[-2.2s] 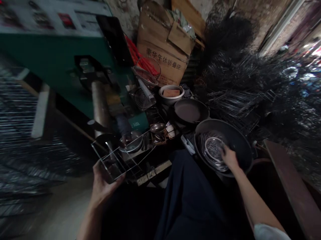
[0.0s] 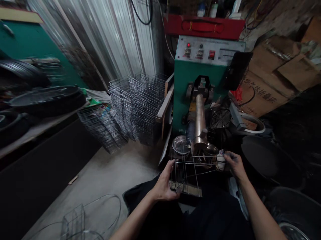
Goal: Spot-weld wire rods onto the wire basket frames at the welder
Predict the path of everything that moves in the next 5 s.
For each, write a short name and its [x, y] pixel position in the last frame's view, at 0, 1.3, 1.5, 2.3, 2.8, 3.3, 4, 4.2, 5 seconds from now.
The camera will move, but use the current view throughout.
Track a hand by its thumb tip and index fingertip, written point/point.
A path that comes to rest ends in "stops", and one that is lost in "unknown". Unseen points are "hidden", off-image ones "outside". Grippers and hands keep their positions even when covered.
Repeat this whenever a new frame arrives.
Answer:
wire basket frame: [191, 171] [190, 201] [184, 204] [191, 184] [190, 170] [192, 168] [192, 167] [193, 167] [190, 161]
thin wire rod: [202, 159] [204, 190] [201, 195] [200, 168] [200, 160] [200, 157] [203, 156] [202, 156] hidden
left hand: [179, 190]/[176, 160] outside/[162, 188] outside/[163, 186] [185, 223]/[172, 169] [185, 204]/[171, 158] [187, 198]/[172, 154] [187, 196]/[177, 154] [189, 196]/[180, 159] [186, 187]/[178, 153]
right hand: [223, 154]/[228, 161] [229, 201]/[220, 189] [227, 208]/[220, 198] [217, 166]/[222, 172] [215, 157]/[220, 162] [215, 153]/[222, 159] [220, 156]/[221, 158] [217, 161]/[218, 165] [208, 152]/[212, 157]

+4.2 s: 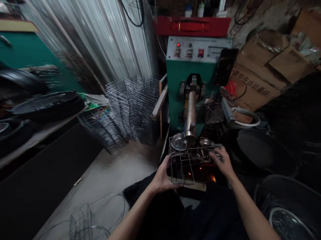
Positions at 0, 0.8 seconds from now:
left hand: [183, 186]/[176, 153] [182, 178]/[173, 148]
right hand: [210, 153]/[212, 157] [201, 145]/[206, 150]

